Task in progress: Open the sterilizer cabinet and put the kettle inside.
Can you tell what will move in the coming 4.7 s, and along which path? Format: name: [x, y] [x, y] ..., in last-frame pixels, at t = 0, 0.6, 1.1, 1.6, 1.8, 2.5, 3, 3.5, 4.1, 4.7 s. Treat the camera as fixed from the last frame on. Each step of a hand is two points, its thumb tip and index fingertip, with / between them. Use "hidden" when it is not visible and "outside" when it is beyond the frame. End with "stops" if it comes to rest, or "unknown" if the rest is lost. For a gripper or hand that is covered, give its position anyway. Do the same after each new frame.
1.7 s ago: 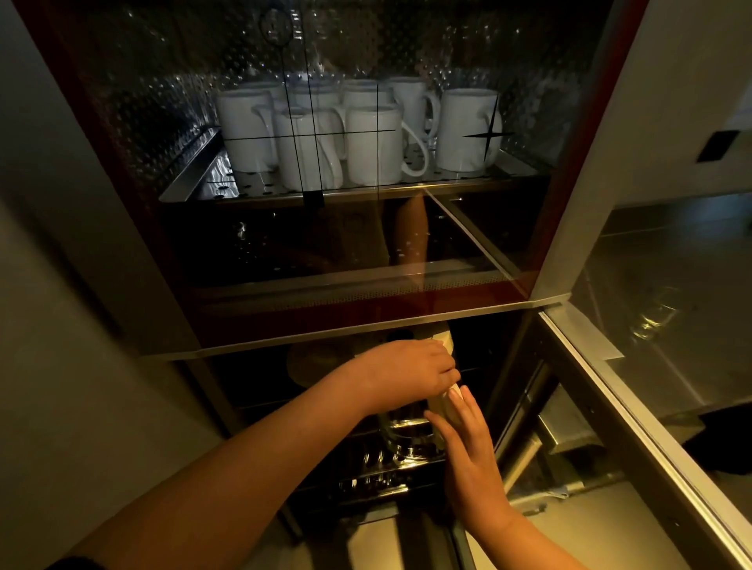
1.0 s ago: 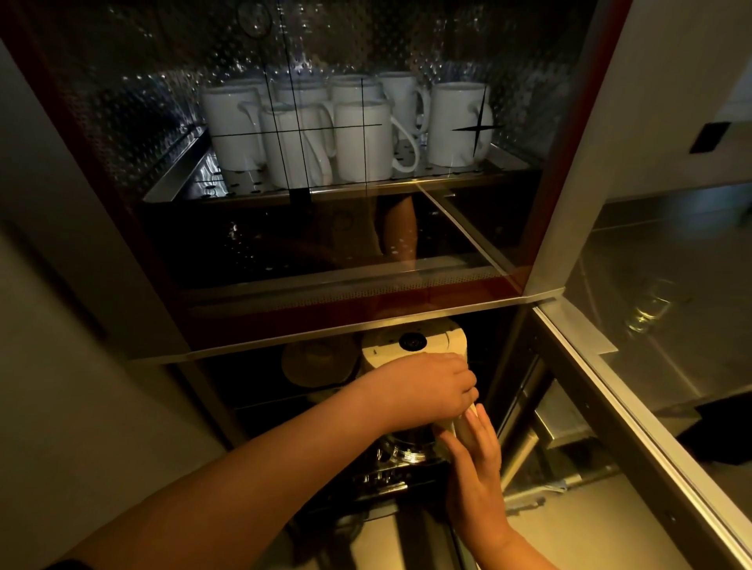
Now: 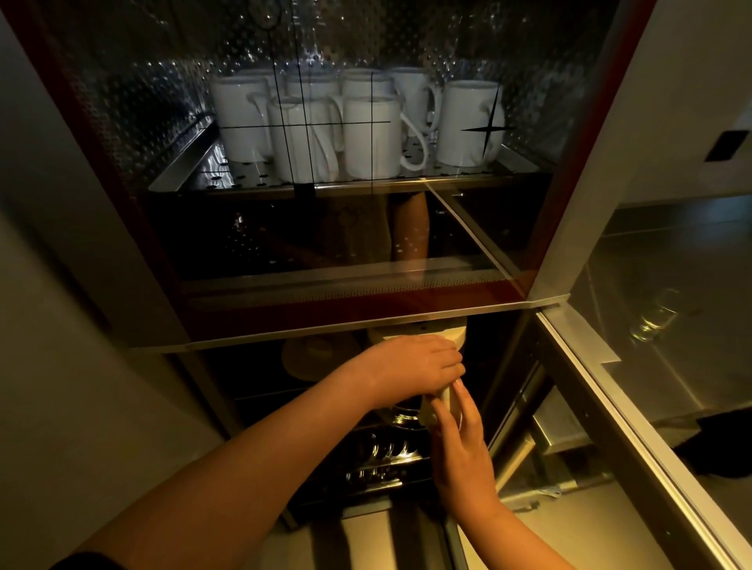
glass kettle with cream lid and handle: [417, 370] [413, 364] [411, 360] [408, 353] [403, 350] [401, 350] [401, 350] [400, 350] [398, 348] [398, 344]
left hand: [430, 375]/[469, 359] [417, 416]/[433, 358] [425, 414]/[425, 350] [417, 399]/[421, 339] [414, 396]/[417, 337] [413, 398]/[413, 334] [413, 413]/[418, 349] [389, 427]/[412, 363] [398, 415]/[415, 355] [396, 403]/[416, 351]
right hand: [430, 454]/[427, 391] [426, 449]/[424, 371] [417, 421]/[439, 355] [415, 399]/[436, 342] [415, 396]/[427, 340] [413, 380]/[426, 338] [414, 408]/[422, 355] [417, 447]/[417, 373] [417, 430]/[412, 364] [414, 416]/[417, 355]

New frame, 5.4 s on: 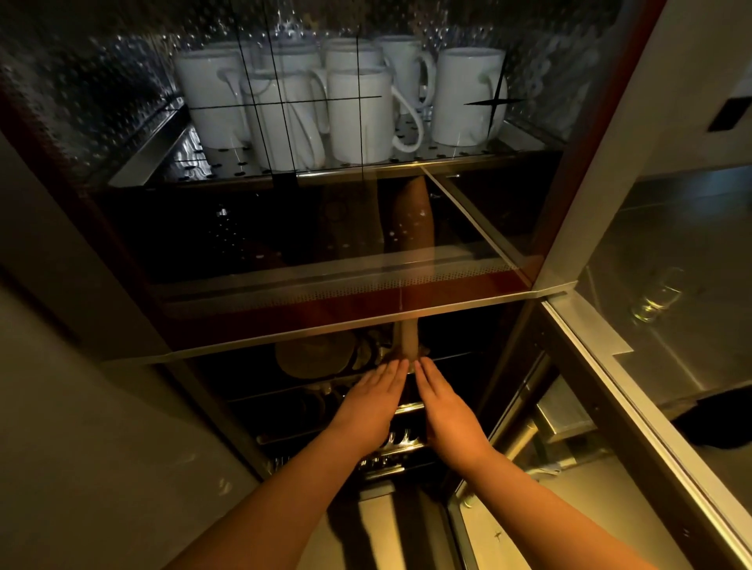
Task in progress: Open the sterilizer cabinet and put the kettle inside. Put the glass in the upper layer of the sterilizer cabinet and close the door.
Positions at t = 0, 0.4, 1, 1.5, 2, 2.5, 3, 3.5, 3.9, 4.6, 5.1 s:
left hand: [379, 402]/[403, 350] [383, 400]/[403, 348] [398, 396]/[410, 345] [391, 406]/[406, 348] [386, 393]/[400, 351] [387, 396]/[404, 351] [475, 375]/[475, 315] [644, 451]/[674, 391] [685, 456]/[668, 393] [640, 361]/[643, 323] [630, 323]/[628, 296]
right hand: [429, 422]/[417, 358] [437, 416]/[413, 361] [440, 421]/[417, 369] [435, 397]/[411, 353] [423, 383]/[404, 347] [428, 392]/[409, 351] [480, 367]/[474, 314] [651, 443]/[649, 380] [692, 495]/[682, 422] [636, 398]/[633, 351] [614, 349]/[622, 308]

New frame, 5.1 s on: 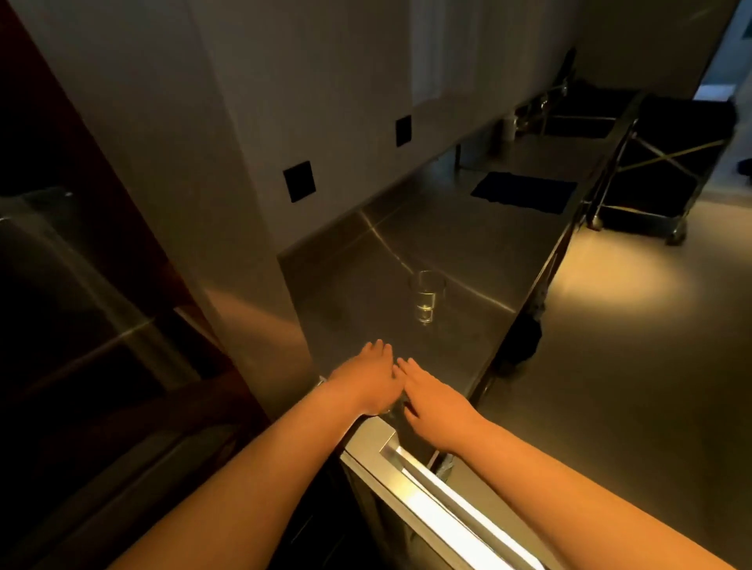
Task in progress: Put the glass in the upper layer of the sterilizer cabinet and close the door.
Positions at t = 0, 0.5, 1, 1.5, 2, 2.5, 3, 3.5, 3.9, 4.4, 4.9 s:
clear drinking glass: [427, 297] [427, 297] [427, 297] [427, 297] [427, 296] [433, 298] [419, 292] [404, 310] [403, 319] stops
clear drinking glass: [383, 376] [383, 376] [383, 376] [383, 376] [403, 332] [405, 331] [408, 333] [406, 338] stops
left hand: [399, 369]/[389, 338] [390, 392]/[385, 355] [406, 371]/[399, 336] [409, 342]/[403, 311] [413, 340]/[386, 308] [417, 339]/[386, 307] [416, 338]/[387, 309] [409, 341]/[378, 314] [408, 342]/[373, 315] stops
right hand: [401, 400]/[389, 355] [392, 389]/[382, 358] [411, 358]/[402, 334] [429, 310]/[424, 281] [433, 299]/[426, 289] [444, 302]/[441, 299] [431, 302]/[429, 294] [421, 322]/[414, 311] [419, 333]/[412, 322] [420, 337]/[412, 323] [404, 339]/[421, 298]

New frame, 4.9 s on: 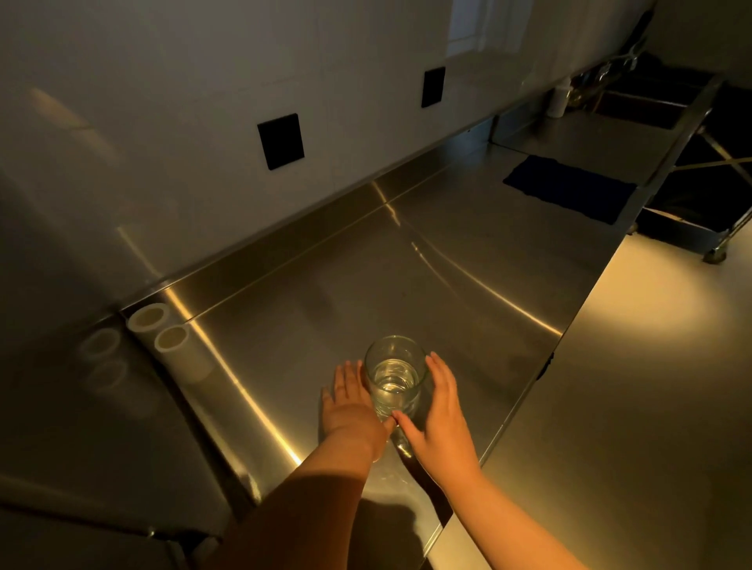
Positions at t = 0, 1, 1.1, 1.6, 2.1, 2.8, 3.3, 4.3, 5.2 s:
clear drinking glass: [395, 369] [397, 363] [396, 363] [398, 364] [408, 367] [444, 347] [463, 394] outside hidden
clear drinking glass: [394, 396] [393, 385] [391, 386] [390, 388] [401, 396] [447, 432] outside hidden hidden
left hand: [392, 408]/[354, 358] [377, 396]/[358, 356] [376, 395]/[358, 356] [377, 398]/[359, 357] [389, 411]/[374, 358] [417, 411]/[405, 348] [420, 472]/[423, 375] outside outside
right hand: [391, 408]/[424, 354] [374, 398]/[429, 343] [372, 400]/[429, 341] [371, 394]/[427, 341] [382, 400]/[431, 341] [408, 394]/[475, 316] [412, 467]/[519, 361] outside unknown

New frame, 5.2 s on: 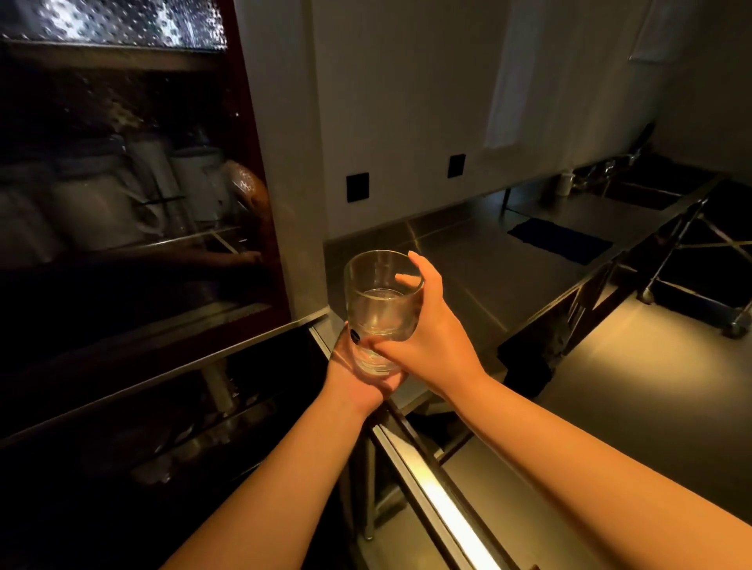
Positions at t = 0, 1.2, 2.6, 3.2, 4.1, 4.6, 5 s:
clear drinking glass: [383, 296] outside outside outside outside outside outside
clear drinking glass: [381, 335] outside outside outside outside outside outside
red-framed glass cabinet door: [141, 188] [141, 188] [141, 188] [141, 188] outside outside outside
left hand: [365, 315]/[395, 316] outside/[51, 449] outside outside outside outside outside
right hand: [357, 339]/[410, 247] outside outside outside outside outside outside

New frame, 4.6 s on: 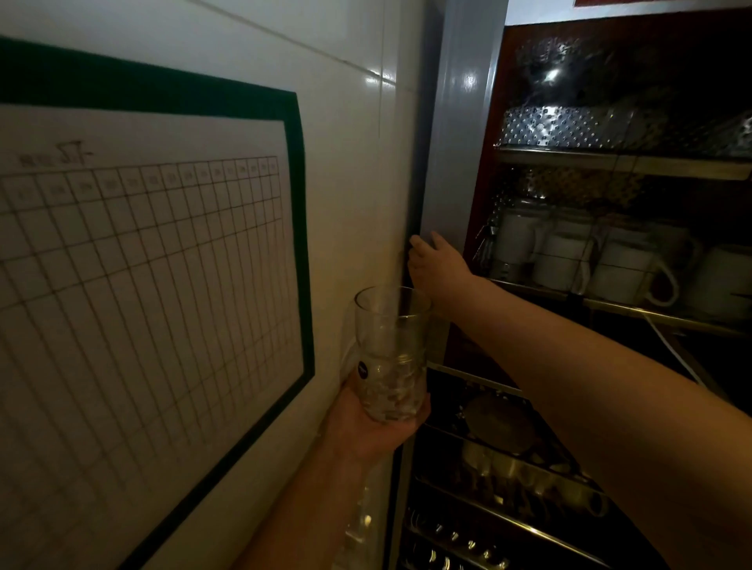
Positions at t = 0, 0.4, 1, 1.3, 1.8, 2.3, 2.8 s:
clear drinking glass: [392, 337] [392, 337] [389, 337] [388, 342] [384, 343] [363, 345] [364, 348]
clear drinking glass: [392, 381] [392, 380] [390, 381] [387, 389] [382, 393] [366, 401] [366, 402]
red-framed glass cabinet door: [602, 214] [605, 213] [624, 218] [627, 219] [638, 232] [668, 239] [690, 246]
left hand: [382, 368]/[407, 360] [383, 367]/[410, 359] [381, 367]/[407, 357] [374, 374]/[404, 362] [371, 377]/[398, 368] [350, 388]/[384, 372] [349, 390]/[382, 374]
right hand: [423, 294]/[404, 255] [425, 292]/[404, 256] [424, 301]/[398, 270] [429, 304]/[397, 271] [428, 266]/[397, 234] [429, 258]/[395, 223] [416, 263]/[407, 237]

